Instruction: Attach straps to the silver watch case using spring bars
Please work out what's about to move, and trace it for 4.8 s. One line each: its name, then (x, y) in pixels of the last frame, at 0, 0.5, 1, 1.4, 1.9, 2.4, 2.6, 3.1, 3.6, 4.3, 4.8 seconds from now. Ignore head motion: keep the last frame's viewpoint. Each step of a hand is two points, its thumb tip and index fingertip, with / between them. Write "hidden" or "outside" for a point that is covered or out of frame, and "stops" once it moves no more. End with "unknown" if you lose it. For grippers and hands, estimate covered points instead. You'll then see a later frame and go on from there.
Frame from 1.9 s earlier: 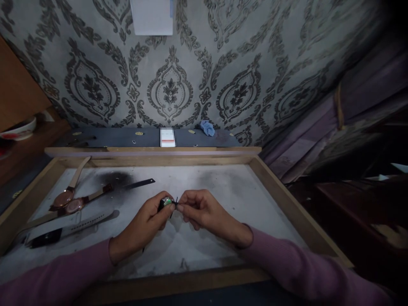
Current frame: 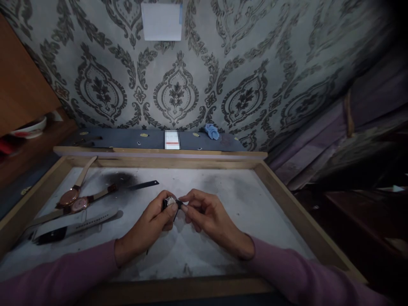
silver watch case with strap: (170, 201) (170, 201) (169, 202) (168, 204) (168, 212) (167, 210) (164, 206) (168, 209) (167, 206) (166, 202) (166, 201)
watch strap with silver buckle: (182, 205) (180, 205) (181, 208) (186, 218) (187, 232) (187, 230) (185, 225) (189, 228) (188, 224) (184, 216) (182, 212)
flat black blade: (145, 184) (145, 184) (145, 184) (145, 184) (141, 184) (143, 181) (173, 184) (195, 202) (188, 191) (177, 199) (177, 200)
left hand: (179, 203)/(178, 207) (181, 201)/(175, 206) (182, 202)/(173, 209) (178, 208)/(170, 211) (177, 218)/(169, 218) (176, 216)/(169, 217) (175, 211)/(170, 213) (181, 213)/(173, 217) (179, 209)/(173, 213) (177, 203)/(170, 208) (176, 203)/(170, 209)
right hand: (181, 206)/(180, 205) (178, 206)/(178, 205) (176, 207)/(180, 206) (182, 193)/(185, 200) (151, 186)/(147, 183) (156, 186)/(150, 182) (173, 188)/(176, 186) (191, 209)/(196, 205) (189, 198)/(191, 201) (183, 205)/(178, 211) (183, 207)/(176, 212)

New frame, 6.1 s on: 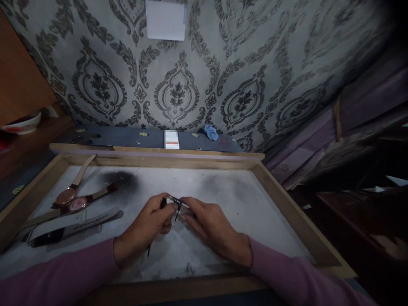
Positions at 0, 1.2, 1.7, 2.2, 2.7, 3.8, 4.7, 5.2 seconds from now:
watch strap with silver buckle: (182, 210) (180, 207) (182, 205) (183, 206) (181, 206) (192, 206) (187, 206) (187, 207)
flat black blade: (179, 201) (180, 203) (182, 203) (182, 202) (180, 203) (195, 201) (196, 202) (185, 200)
left hand: (182, 205)/(172, 210) (184, 203)/(174, 210) (186, 203)/(178, 209) (186, 202)/(178, 207) (184, 203)/(175, 208) (181, 201)/(179, 205) (185, 204)/(182, 210) (183, 202)/(181, 207)
right hand: (182, 215)/(178, 209) (186, 211)/(185, 214) (187, 210)/(187, 215) (187, 210)/(187, 214) (184, 211)/(184, 215) (187, 211)/(188, 208) (187, 207)/(195, 220) (192, 205)/(188, 212)

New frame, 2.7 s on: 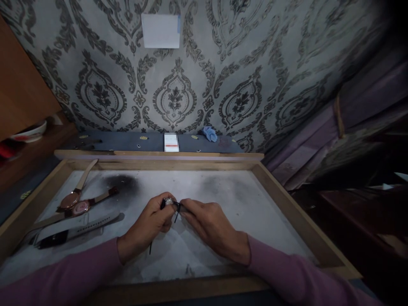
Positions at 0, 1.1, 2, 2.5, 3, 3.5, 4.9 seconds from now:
watch strap with silver buckle: (179, 207) (189, 207) (185, 207) (185, 208) stops
flat black blade: (178, 205) (192, 202) (193, 203) (182, 201) (182, 201) (182, 202) (185, 208)
right hand: (182, 212)/(183, 216) (184, 212)/(185, 209) (184, 208)/(192, 221) (189, 206)/(186, 213) (190, 205)/(187, 215) (190, 205)/(187, 215) (186, 212)/(194, 214)

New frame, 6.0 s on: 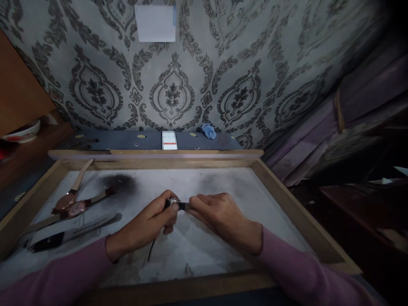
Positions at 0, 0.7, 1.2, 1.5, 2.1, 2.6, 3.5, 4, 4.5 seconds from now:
silver watch case with strap: (173, 202) (173, 202) (170, 201) (168, 201) (168, 200) (170, 202) (174, 201) (169, 213) (172, 211)
watch strap with silver buckle: (184, 207) (185, 207) (188, 206) (192, 206) (190, 206) (181, 206) (182, 203) (185, 203) (190, 202)
flat black blade: (184, 205) (185, 204) (187, 196) (192, 183) (190, 186) (188, 199) (191, 196) (190, 195) (194, 194)
left hand: (179, 202)/(179, 211) (181, 203)/(179, 209) (181, 204)/(177, 208) (179, 203)/(176, 206) (177, 204)/(175, 208) (181, 204)/(178, 210) (180, 202)/(178, 210) (170, 217)/(166, 222) (187, 253)/(182, 266)
right hand: (187, 209)/(195, 212) (186, 208)/(195, 211) (189, 203)/(184, 196) (195, 184)/(185, 193) (193, 186)/(186, 197) (180, 205)/(186, 212) (183, 203)/(187, 210) (185, 203)/(189, 206) (190, 202)/(193, 204)

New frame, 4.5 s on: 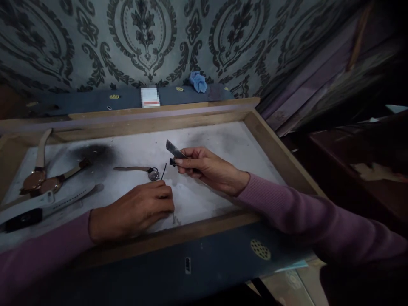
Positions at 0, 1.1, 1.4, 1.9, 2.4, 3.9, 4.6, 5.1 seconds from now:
silver watch case with strap: (154, 174) hidden hidden hidden hidden hidden (155, 173) (155, 165)
left hand: (173, 209)/(170, 219) (169, 163)/(168, 173) (175, 157)/(172, 166) (173, 156)/(171, 166) (175, 156)/(171, 166) (176, 163)/(172, 165) (153, 175)/(153, 175) (161, 170)/(157, 178)
right hand: (173, 162)/(177, 164) (174, 155)/(174, 159) (172, 157)/(177, 161) (170, 157)/(175, 161) (169, 157)/(176, 162) (168, 159)/(170, 161) (172, 157)/(170, 155) (171, 157)/(169, 155)

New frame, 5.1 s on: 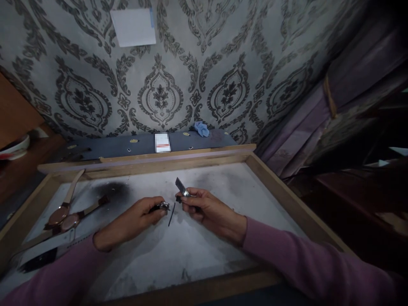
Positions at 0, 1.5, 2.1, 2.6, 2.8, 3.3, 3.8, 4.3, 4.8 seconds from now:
watch strap with silver buckle: (178, 199) (175, 207) stops
flat black blade: (184, 190) (178, 195) (179, 195) (180, 197) (182, 199) stops
left hand: (170, 212)/(166, 220) (172, 211)/(176, 218) (173, 211)/(175, 219) (174, 211)/(178, 218) (173, 210)/(177, 218) (172, 207)/(173, 217) (173, 205)/(171, 216) (174, 204)/(174, 212) (175, 204)/(170, 213)
right hand: (179, 200)/(177, 196) (176, 205)/(174, 205) (175, 205)/(174, 205) (175, 205)/(175, 207) (175, 205)/(180, 213) (177, 206)/(176, 211) (176, 206)/(177, 212) (175, 206)/(182, 204) (176, 206)/(183, 210)

